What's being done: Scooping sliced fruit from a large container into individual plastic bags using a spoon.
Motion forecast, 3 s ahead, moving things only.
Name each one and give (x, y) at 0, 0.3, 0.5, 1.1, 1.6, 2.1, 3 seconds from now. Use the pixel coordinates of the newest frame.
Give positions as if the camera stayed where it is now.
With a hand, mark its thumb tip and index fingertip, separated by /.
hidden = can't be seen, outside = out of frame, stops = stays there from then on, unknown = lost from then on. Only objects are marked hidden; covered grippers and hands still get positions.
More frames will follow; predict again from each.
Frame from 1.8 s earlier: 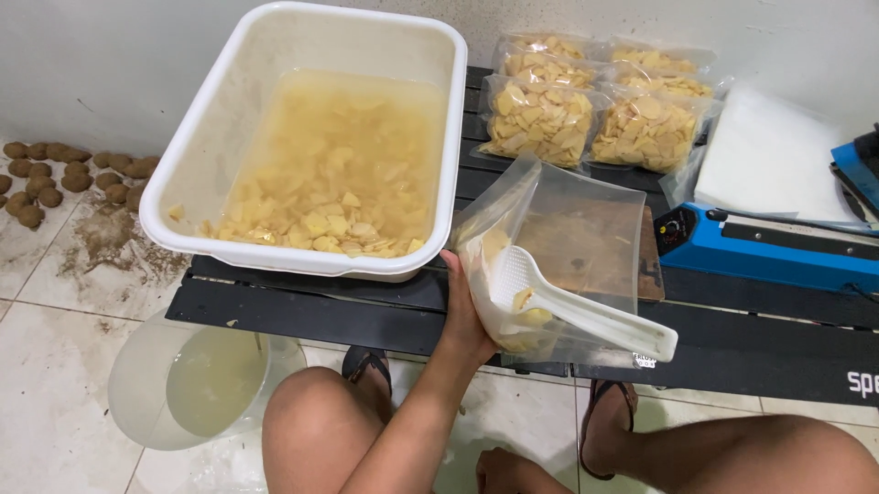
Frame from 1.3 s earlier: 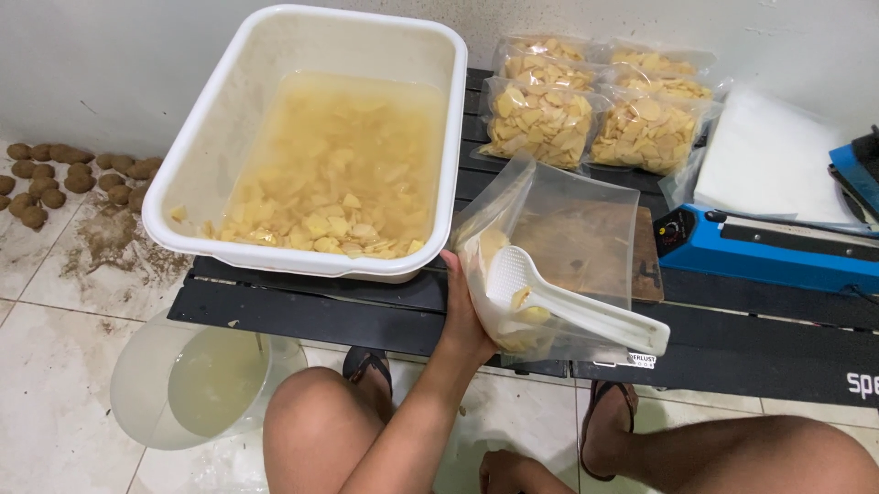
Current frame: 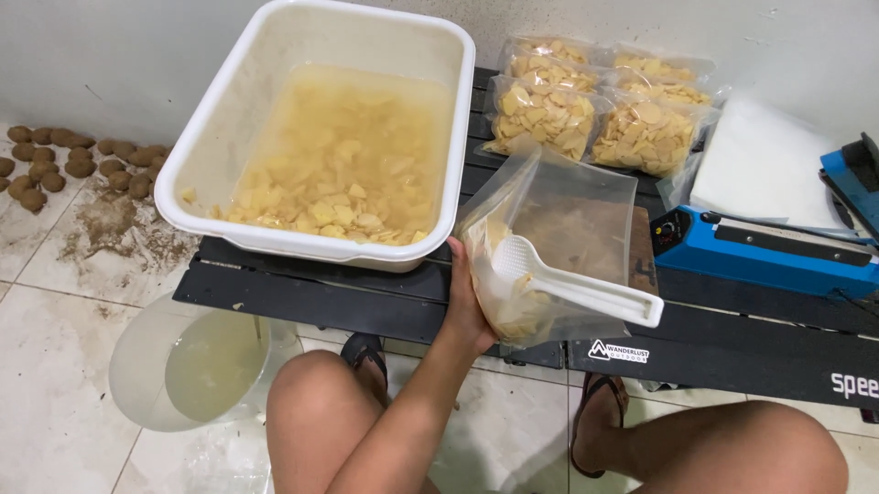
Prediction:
white plastic spoon: (563, 283) (563, 284) (579, 291) (638, 258) (637, 218) (625, 217) (625, 50)
open clear plastic bag partly filled with slices: (541, 247) (543, 248) (556, 255) (559, 245) (578, 254) (574, 256) (569, 255)
left hand: (440, 241)/(504, 232) (439, 243)/(504, 231) (451, 244)/(518, 235) (511, 258)/(508, 239) (518, 263)/(512, 244) (492, 259)/(505, 247) (488, 247)/(518, 238)

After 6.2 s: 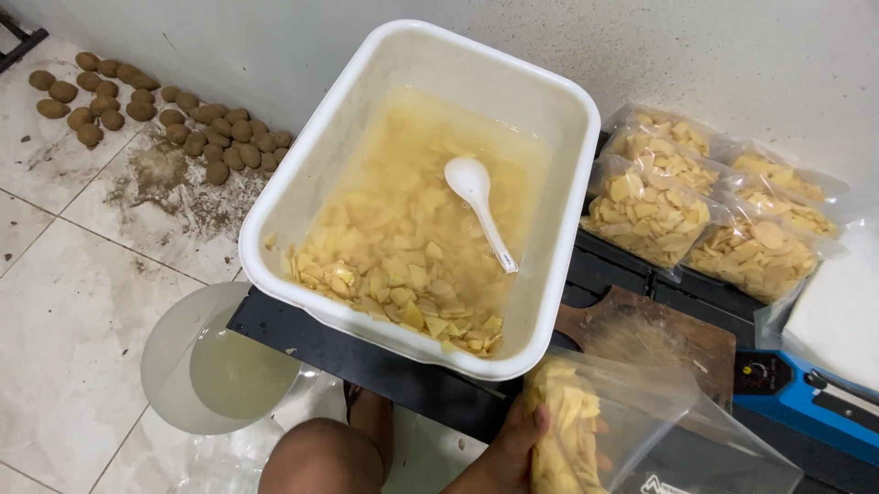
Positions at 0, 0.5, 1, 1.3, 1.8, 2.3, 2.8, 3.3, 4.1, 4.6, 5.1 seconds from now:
white plastic spoon: (479, 206) (479, 206) (479, 206) (479, 206) (476, 192) (495, 178) (474, 156) (471, 215) (476, 258) (498, 260) (506, 269)
open clear plastic bag partly filled with slices: (635, 428) (646, 451) (666, 476) (649, 480) (644, 463) (637, 465) (645, 440) (642, 397) (640, 408) (654, 415) (650, 419)
left hand: (540, 412)/(577, 388) (546, 416)/(582, 396) (547, 430)/(607, 405) (514, 406)/(602, 418) (519, 393)/(599, 405) (525, 398)/(605, 413) (526, 397)/(612, 405) (540, 376)/(602, 362) (536, 377)/(607, 371) (551, 381)/(622, 371) (546, 397)/(611, 375)

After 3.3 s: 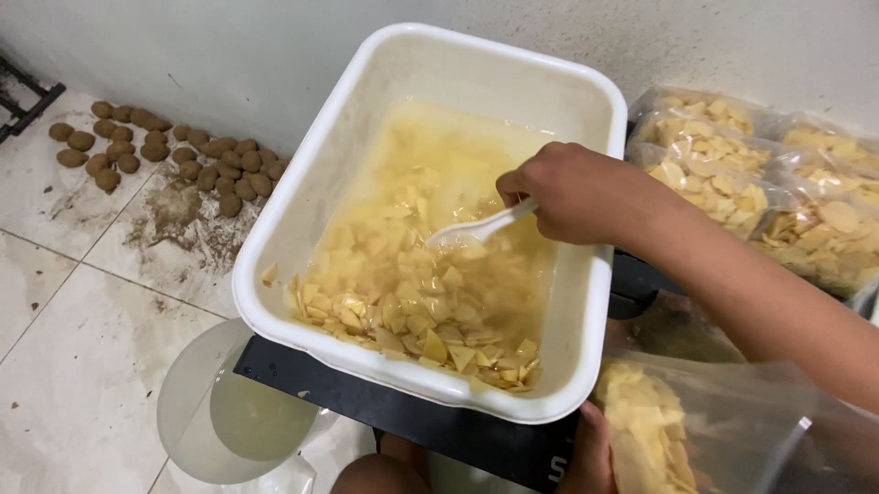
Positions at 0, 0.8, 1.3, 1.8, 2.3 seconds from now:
white plastic spoon: (483, 226) (493, 275) (519, 275) (528, 285) (506, 328)
open clear plastic bag partly filled with slices: (707, 428) (704, 438) (723, 448) (719, 452) (714, 446)
left hand: (580, 408)/(651, 383) (575, 405)/(658, 392) (593, 410)/(676, 392) (589, 430)/(662, 396) (563, 434)/(664, 400)
right hand: (555, 211)/(525, 208) (521, 256)/(531, 259) (556, 258)/(567, 264) (562, 268)/(578, 278) (541, 323)/(543, 328)

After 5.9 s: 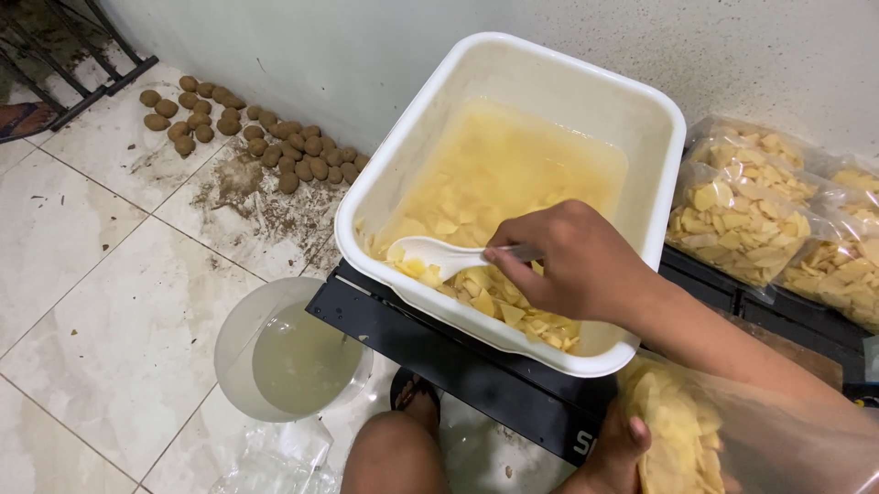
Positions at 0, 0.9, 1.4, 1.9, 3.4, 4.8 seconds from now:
white plastic spoon: (456, 257) (485, 225) (446, 251) (460, 255) (568, 285) (688, 271)
open clear plastic bag partly filled with slices: (728, 434) (740, 445) (724, 436) (719, 430) (744, 456) (768, 463)
left hand: (632, 432)/(696, 387) (623, 420)/(695, 381) (630, 429)/(683, 366) (624, 429)/(676, 361) (633, 426)/(689, 395) (642, 424)/(679, 396)
right hand: (503, 252)/(501, 257) (521, 223)/(530, 238) (475, 246)/(480, 256) (492, 249)/(491, 250) (614, 281)/(608, 282) (761, 293)/(744, 285)

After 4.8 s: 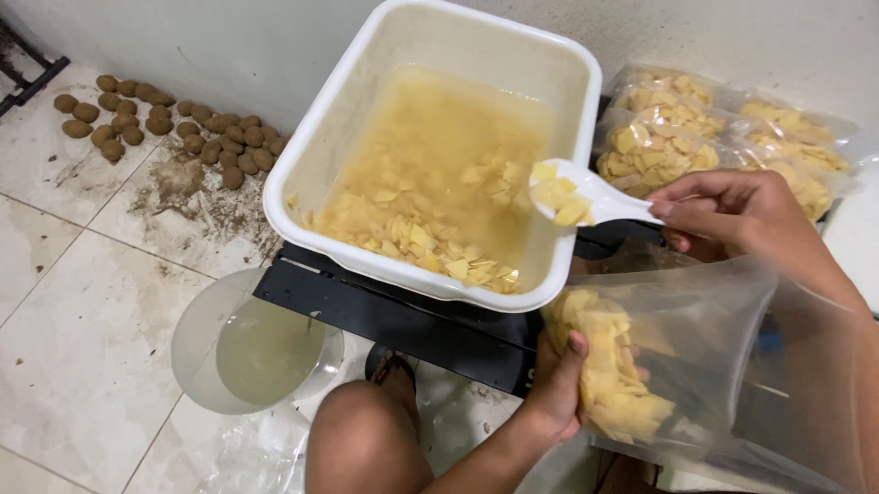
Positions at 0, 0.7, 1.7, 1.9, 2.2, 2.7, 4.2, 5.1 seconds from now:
white plastic spoon: (607, 204) (731, 325) (848, 321) outside outside (823, 362) (848, 417) (820, 391)
open clear plastic bag partly filled with slices: (680, 360) (659, 329) (647, 304) (665, 307) (674, 314) (688, 331) (691, 334) (706, 333)
left hand: (574, 342)/(611, 320) (567, 302)/(607, 301) (570, 307)/(603, 278) (597, 316)/(607, 280) (612, 316)/(611, 285) (618, 327)/(612, 287) (629, 344)/(613, 295) (653, 368)/(626, 293)
right hand: (666, 215)/(653, 211) (781, 375)/(769, 346) outside outside outside outside outside outside

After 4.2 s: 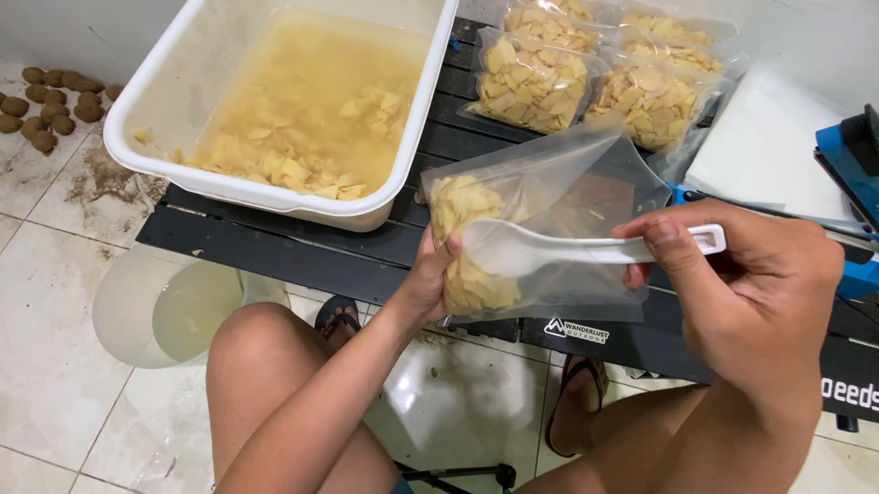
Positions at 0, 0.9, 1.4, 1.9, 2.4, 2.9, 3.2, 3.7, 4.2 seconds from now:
white plastic spoon: (570, 250) (585, 244) (614, 222) (753, 192) (728, 160) (603, 199) (597, 201) (587, 194) (585, 196)
open clear plastic bag partly filled with slices: (529, 231) (531, 223) (539, 222) (520, 224) (483, 190) (494, 186) stops
left hand: (457, 241)/(470, 209) (467, 256)/(474, 203) (488, 277)/(480, 203) (421, 216)/(490, 210) (397, 200)/(466, 188) (405, 196)/(476, 187) (408, 196)/(476, 185) (406, 204)/(467, 189) (412, 200)/(474, 187)
right hand: (644, 216)/(637, 215) (680, 186)/(659, 198) (717, 178)/(699, 191) outside/(851, 214) (865, 177)/(818, 170) (677, 165)/(653, 184) (670, 171)/(645, 187) (661, 166)/(637, 183) (658, 169)/(634, 183)

